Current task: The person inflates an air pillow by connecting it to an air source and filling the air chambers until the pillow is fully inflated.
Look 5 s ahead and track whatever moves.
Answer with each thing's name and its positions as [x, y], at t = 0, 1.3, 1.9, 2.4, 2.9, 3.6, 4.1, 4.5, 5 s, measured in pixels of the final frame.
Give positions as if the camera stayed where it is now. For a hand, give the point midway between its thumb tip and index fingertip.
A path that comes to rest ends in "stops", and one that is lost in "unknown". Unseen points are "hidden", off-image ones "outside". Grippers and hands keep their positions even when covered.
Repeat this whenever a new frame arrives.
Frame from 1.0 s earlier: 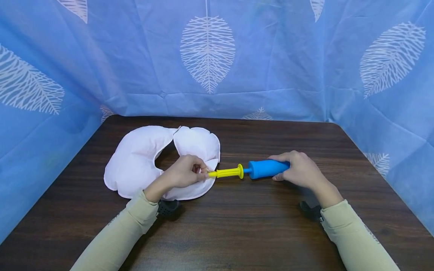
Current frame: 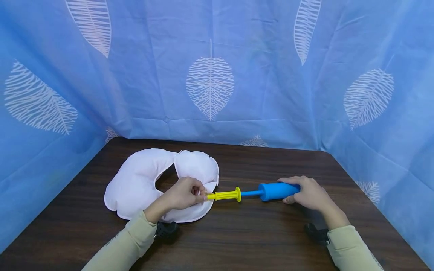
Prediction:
blue and yellow hand pump: [271, 191] [255, 194] [250, 194] [275, 190] [286, 190] [261, 193] [249, 195] [251, 194] [275, 190]
right hand: [285, 190] [270, 192] [266, 191] [290, 188] [302, 188] [277, 191] [263, 194] [266, 192] [291, 189]

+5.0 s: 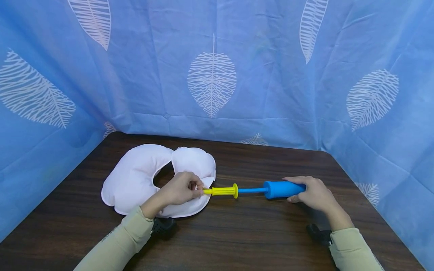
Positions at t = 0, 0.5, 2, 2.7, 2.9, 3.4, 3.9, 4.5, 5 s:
blue and yellow hand pump: [275, 190] [283, 189] [251, 195] [273, 193] [262, 193] [247, 194] [262, 192] [280, 192] [258, 192]
right hand: [291, 188] [299, 188] [268, 195] [287, 193] [277, 193] [262, 194] [277, 192] [296, 192] [273, 191]

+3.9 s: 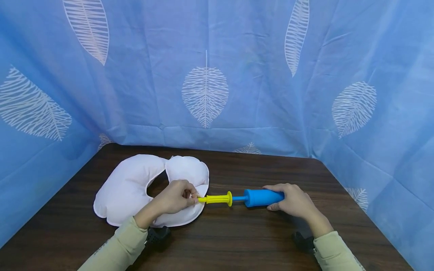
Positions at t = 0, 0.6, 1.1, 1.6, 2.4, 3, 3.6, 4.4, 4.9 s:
blue and yellow hand pump: [256, 198] [273, 198] [252, 198] [241, 199] [261, 197] [240, 198] [258, 196] [241, 198] [267, 195]
right hand: [270, 198] [288, 197] [266, 197] [255, 199] [276, 198] [254, 198] [273, 196] [256, 197] [281, 195]

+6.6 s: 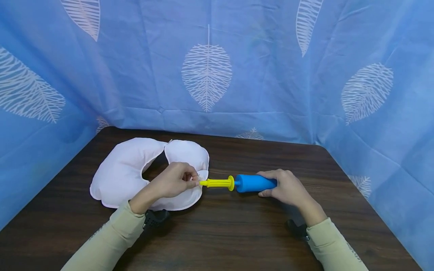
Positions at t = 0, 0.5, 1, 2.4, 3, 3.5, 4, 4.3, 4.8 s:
blue and yellow hand pump: [247, 183] [249, 183] [267, 182] [259, 183] [246, 183] [270, 182] [243, 184] [243, 183] [266, 182]
right hand: [263, 183] [266, 183] [281, 182] [273, 182] [264, 183] [285, 182] [257, 184] [261, 183] [280, 181]

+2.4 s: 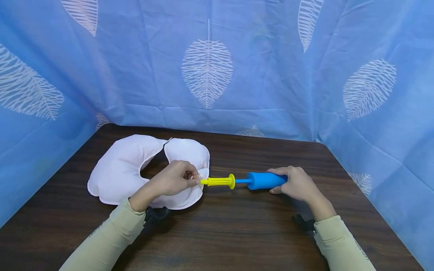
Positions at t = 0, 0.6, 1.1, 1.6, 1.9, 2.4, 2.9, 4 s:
blue and yellow hand pump: [259, 181] [246, 181] [270, 180] [243, 181] [243, 181] [266, 180] [244, 180] hidden
right hand: [273, 180] [264, 181] [285, 179] [257, 182] [261, 181] [280, 179] [254, 180] unknown

